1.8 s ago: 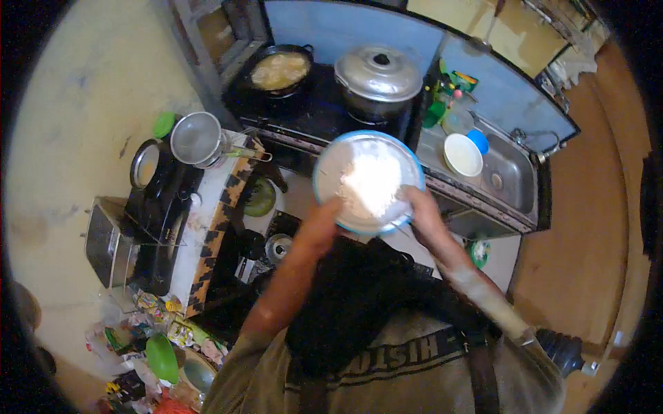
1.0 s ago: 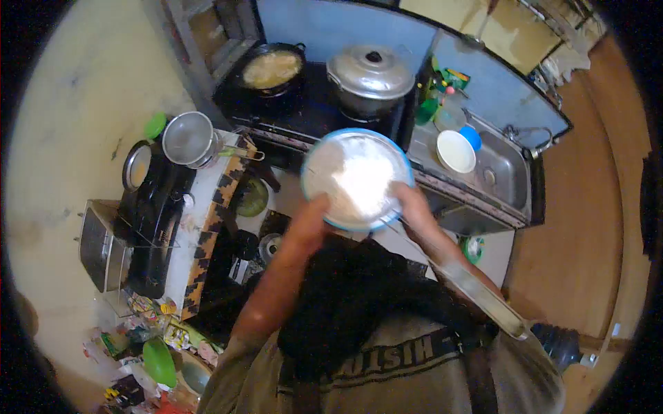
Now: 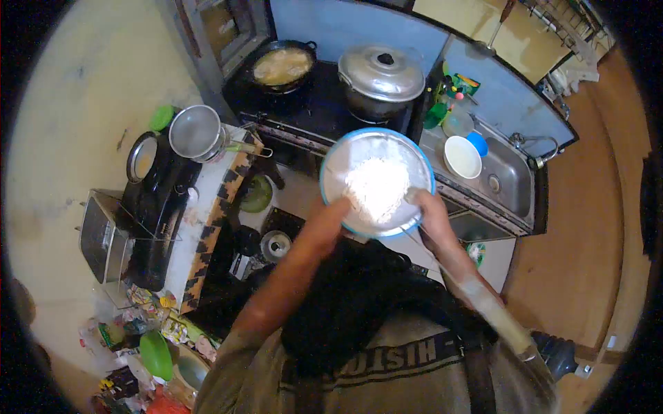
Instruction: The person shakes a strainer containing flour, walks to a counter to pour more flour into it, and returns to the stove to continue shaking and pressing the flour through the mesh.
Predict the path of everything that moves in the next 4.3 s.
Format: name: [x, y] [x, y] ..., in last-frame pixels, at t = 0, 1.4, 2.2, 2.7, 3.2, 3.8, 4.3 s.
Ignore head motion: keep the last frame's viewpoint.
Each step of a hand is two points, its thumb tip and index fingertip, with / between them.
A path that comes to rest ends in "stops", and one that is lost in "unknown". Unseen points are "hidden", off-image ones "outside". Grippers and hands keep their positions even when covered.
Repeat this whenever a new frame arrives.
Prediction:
metal mesh strainer with long handle: [377, 184] [354, 184] [348, 181] [342, 175] [349, 178] stops
blue plastic bowl: [377, 183] [354, 184] [349, 180] [343, 174] [350, 177] stops
left hand: [343, 195]/[347, 182] [334, 200]/[340, 190] [330, 194]/[338, 185] [327, 193]/[333, 183] [322, 190]/[330, 181] [324, 193]/[333, 184] [326, 196]/[336, 189]
right hand: [412, 188]/[397, 179] [388, 195]/[384, 175] [384, 188]/[379, 168] [376, 182]/[373, 159] [381, 186]/[376, 167] [378, 188]/[377, 165] [381, 193]/[377, 173]

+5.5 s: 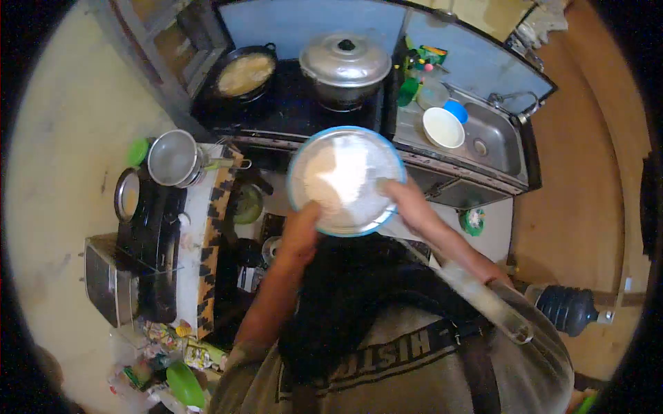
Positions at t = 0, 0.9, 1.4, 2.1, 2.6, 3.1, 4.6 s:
metal mesh strainer with long handle: [347, 182] [353, 188] [361, 190] [332, 185] [329, 182] [344, 181] [332, 184]
blue plastic bowl: [347, 181] [353, 187] [362, 189] [332, 184] [329, 181] [344, 180] [332, 183]
right hand: [380, 184]/[371, 164] [377, 186]/[369, 168] [394, 192]/[378, 177] [364, 185]/[361, 162] [363, 186]/[359, 168] [374, 183]/[363, 168] [369, 187]/[362, 168]

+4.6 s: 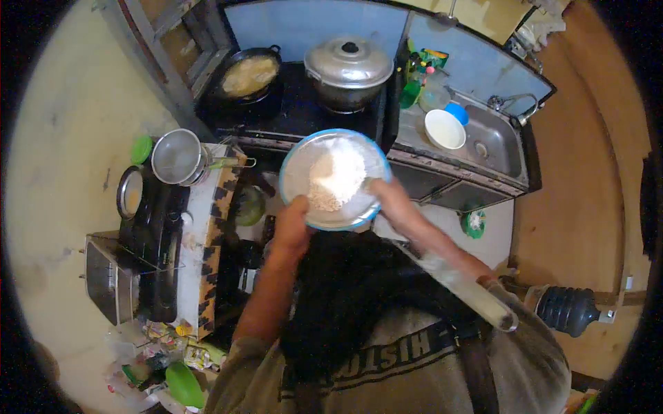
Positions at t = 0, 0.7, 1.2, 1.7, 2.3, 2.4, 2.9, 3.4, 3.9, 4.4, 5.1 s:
metal mesh strainer with long handle: [336, 180] [352, 183] [359, 183] [348, 181] [357, 179] [346, 176] [357, 175] [351, 175] [338, 174] [336, 171] [362, 175]
blue plastic bowl: [336, 179] [352, 182] [360, 182] [348, 180] [358, 178] [347, 175] [358, 175] [352, 174] [338, 173] [337, 170] [363, 174]
left hand: [309, 195]/[322, 185] [319, 198]/[322, 184] [314, 197]/[322, 187] [314, 196]/[324, 185] [326, 193]/[327, 182] [318, 189]/[324, 181] [317, 191]/[320, 182] [322, 196]/[319, 182] [315, 191]/[322, 179] [323, 186]/[332, 177] [330, 195]/[329, 176]
right hand: [372, 183]/[365, 166] [381, 180]/[370, 169] [392, 179]/[376, 168] [381, 181]/[371, 164] [390, 171]/[374, 160] [379, 174]/[373, 163] [386, 172]/[375, 158] [386, 178]/[374, 163] [372, 173]/[367, 155] [371, 168]/[364, 159] [395, 174]/[381, 164]

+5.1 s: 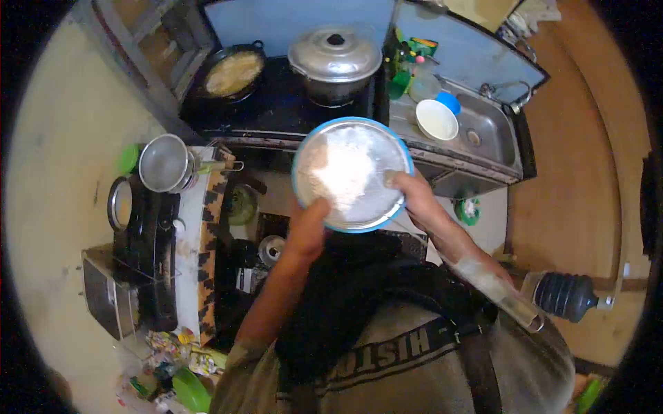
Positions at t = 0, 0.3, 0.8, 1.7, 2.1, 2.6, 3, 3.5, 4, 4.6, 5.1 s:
metal mesh strainer with long handle: [352, 176] [345, 176] [354, 186] [348, 184] [346, 183] [350, 180] [327, 183] [339, 178] [341, 189] stops
blue plastic bowl: [353, 175] [345, 176] [354, 184] [349, 182] [346, 182] [350, 179] [327, 182] [339, 177] [342, 188] stops
left hand: [320, 199]/[318, 178] [325, 200]/[328, 184] [337, 211]/[326, 186] [332, 208]/[321, 183] [325, 209]/[319, 185] [319, 207]/[324, 193] [311, 206]/[315, 185] [323, 203]/[323, 183] [325, 215]/[312, 189] [326, 212]/[315, 186] [322, 213]/[318, 190]
right hand: [388, 175]/[372, 164] [379, 165]/[381, 132] [361, 185]/[339, 166] [367, 184]/[345, 172] [383, 179]/[385, 141] [388, 173]/[369, 153] [365, 175]/[355, 151] [383, 191]/[355, 151] [350, 183]/[329, 172] [358, 191]/[337, 185] [384, 162]/[374, 130]

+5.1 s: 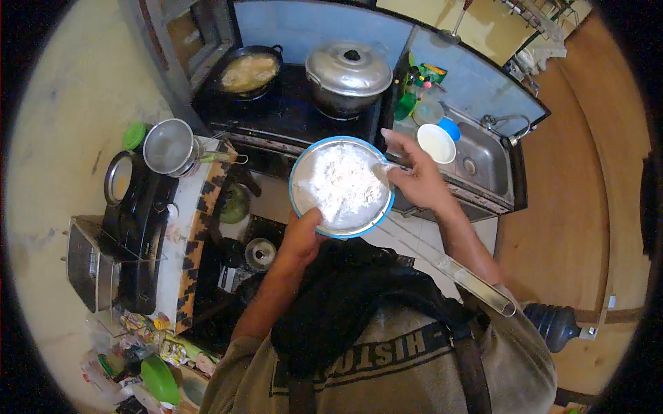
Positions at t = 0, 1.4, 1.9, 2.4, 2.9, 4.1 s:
metal mesh strainer with long handle: [342, 187] [344, 181] [347, 184] [338, 191] [339, 188] [357, 187]
blue plastic bowl: [342, 187] [344, 180] [348, 183] [340, 190] [339, 188] [357, 186]
left hand: [320, 210]/[319, 189] [314, 199]/[319, 190] [327, 204]/[324, 183] [320, 208]/[323, 196] [317, 211]/[312, 187] [335, 206]/[338, 193]
right hand: [385, 168]/[379, 138] [381, 172]/[367, 166] [357, 200]/[336, 175] [352, 195]/[336, 185] [366, 184]/[346, 163] [399, 179]/[384, 164]

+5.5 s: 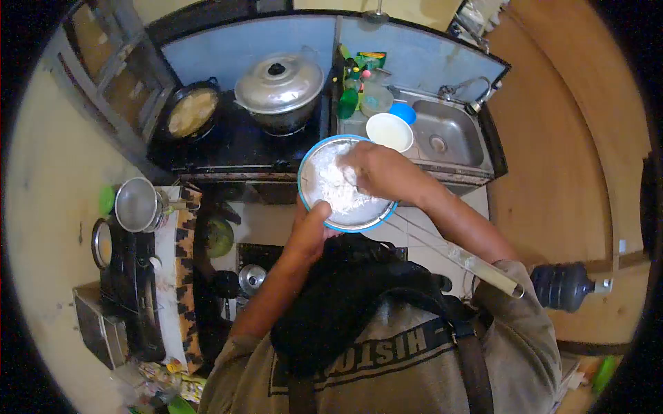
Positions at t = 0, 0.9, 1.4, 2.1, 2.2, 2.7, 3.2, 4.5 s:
metal mesh strainer with long handle: [346, 184] [368, 208] [449, 216] [428, 203] [442, 210] [432, 210] [423, 211] [418, 212]
blue plastic bowl: [347, 183] [368, 208] [449, 216] [429, 202] [442, 209] [433, 209] [423, 210] [419, 211]
left hand: [325, 203]/[328, 192] [343, 225]/[351, 202] [425, 222]/[429, 214] [415, 212]/[419, 203] [412, 222]/[412, 214] [407, 220]/[406, 210] [407, 225]/[403, 205] [402, 224]/[404, 212]
right hand: [361, 183]/[342, 164] [408, 213]/[400, 186] [476, 219]/[463, 203] [461, 209]/[454, 190] [478, 209]/[459, 195] [468, 206]/[447, 202] [456, 227]/[456, 186] [445, 212]/[437, 205]

